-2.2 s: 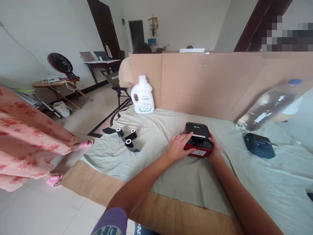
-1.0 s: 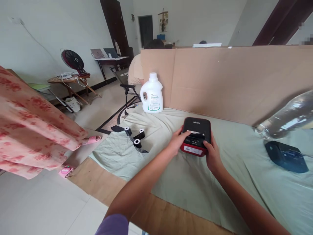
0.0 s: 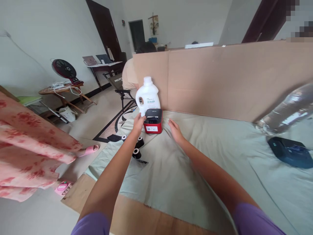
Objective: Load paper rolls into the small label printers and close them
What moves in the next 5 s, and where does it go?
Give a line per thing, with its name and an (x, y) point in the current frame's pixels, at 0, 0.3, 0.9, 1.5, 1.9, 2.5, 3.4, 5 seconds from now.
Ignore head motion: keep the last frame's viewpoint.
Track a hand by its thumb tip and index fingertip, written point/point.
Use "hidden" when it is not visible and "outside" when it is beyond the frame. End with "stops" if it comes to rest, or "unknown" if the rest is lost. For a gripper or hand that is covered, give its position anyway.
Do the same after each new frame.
small black label printer: (290, 152) (290, 152) (278, 146) (210, 142) (209, 145) (209, 144) (210, 142) (211, 143)
left hand: (146, 119)/(146, 114) (195, 169)/(199, 158) (208, 197)/(214, 183) (207, 199)/(213, 184) (204, 139)/(200, 137) (200, 140)/(200, 140) (202, 137)/(202, 135) unknown
right hand: (169, 122)/(168, 119) (255, 154)/(254, 156) (263, 150)/(284, 149) (201, 149)/(221, 140) (204, 154)/(221, 141) (204, 154)/(219, 140) (224, 132)/(214, 127) (139, 141)/(142, 139)

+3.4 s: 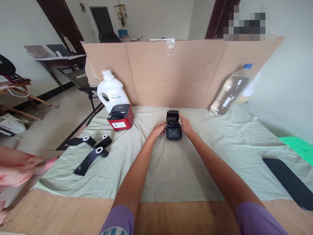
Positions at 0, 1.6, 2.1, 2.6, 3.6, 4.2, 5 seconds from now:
black paper roll: (101, 152) (101, 152) (100, 152) (130, 138) (171, 125) (173, 124) hidden
right hand: (182, 118)/(176, 115) (101, 138)/(106, 136) (97, 155)/(101, 151) (138, 138)/(128, 134) (175, 121)/(172, 120) (175, 122)/(173, 119) (176, 118)/(176, 116)

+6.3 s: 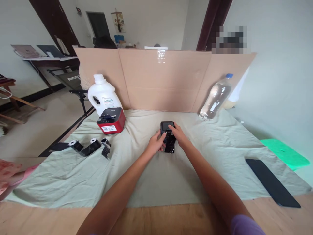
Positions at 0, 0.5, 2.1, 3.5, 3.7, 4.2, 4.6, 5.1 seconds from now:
red and black label printer: (112, 121) (112, 121) (124, 115) (167, 132) (167, 133) (167, 133) (169, 133) (164, 132)
small black label printer: (168, 134) (215, 130) stops
black paper roll: hidden hidden hidden hidden hidden (165, 126) (153, 125) (112, 136)
left hand: (167, 132)/(161, 130) (218, 134)/(209, 126) unknown
right hand: (169, 126)/(168, 122) (220, 121)/(217, 122) (119, 124)/(135, 107) (177, 134)/(178, 124) (178, 125)/(176, 119) (167, 130)/(164, 130) (154, 123)/(151, 119) (114, 136)/(110, 134)

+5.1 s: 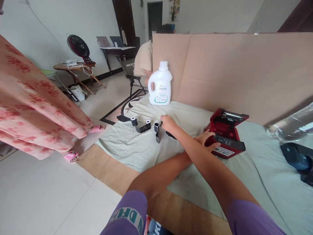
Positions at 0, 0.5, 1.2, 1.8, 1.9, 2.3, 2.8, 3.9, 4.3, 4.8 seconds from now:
black paper roll: (156, 127) (156, 127) (186, 123) (225, 133) (226, 133) (229, 129) hidden hidden hidden hidden
left hand: (221, 145)/(218, 135) (220, 144)/(217, 134) (218, 144)/(215, 136) (223, 147)/(224, 139) (225, 148)/(226, 141) (225, 149)/(229, 143) (227, 149)/(230, 140) (218, 142)/(218, 132) (214, 130)/(215, 123) (215, 131)/(212, 123)
right hand: (164, 124)/(160, 121) (162, 122)/(159, 115) (192, 123)/(190, 119) (224, 133)/(221, 130) (224, 134)/(222, 132) (246, 120)/(243, 118) (240, 140)/(244, 128) (240, 140)/(239, 129) stops

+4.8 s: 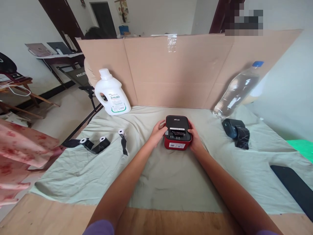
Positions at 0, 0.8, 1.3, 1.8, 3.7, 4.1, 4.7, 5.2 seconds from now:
red and black label printer: (177, 133) (178, 133) (155, 139) (127, 111) (120, 118) stops
small black label printer: (233, 128) (233, 128) (233, 128) (233, 128) (234, 128) (203, 128) (173, 138) (177, 139)
black paper roll: (121, 134) (121, 134) (121, 134) (121, 134) (113, 139) stops
left hand: (167, 128)/(166, 120) (174, 133)/(169, 122) (146, 144)/(142, 130) (115, 111)/(117, 101) (113, 141)/(113, 134) (155, 140)/(156, 134) (165, 138)/(170, 135) (164, 140)/(171, 137)
right hand: (188, 130)/(187, 119) (190, 130)/(186, 123) (161, 141)/(164, 126) (131, 109)/(138, 99) (228, 129)/(244, 122) (198, 133)/(212, 120) (166, 141)/(180, 126) (184, 135)/(186, 127)

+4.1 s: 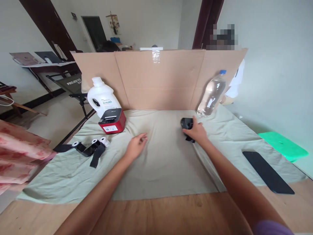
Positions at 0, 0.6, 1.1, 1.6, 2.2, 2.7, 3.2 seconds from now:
small black label printer: (187, 125) (162, 136) (165, 137) (165, 135) (164, 132) (164, 133) (165, 135)
left hand: (145, 138)/(146, 133) (155, 136)/(159, 133) (154, 138)/(160, 135) (161, 137)/(160, 133) (161, 137)/(159, 133) (161, 137)/(159, 133) (163, 141)/(161, 130)
right hand: (183, 130)/(194, 118) (155, 139)/(168, 125) (170, 132)/(173, 125) (171, 125)/(170, 121) (168, 134)/(167, 130) (169, 132)/(169, 128) (171, 132)/(170, 130)

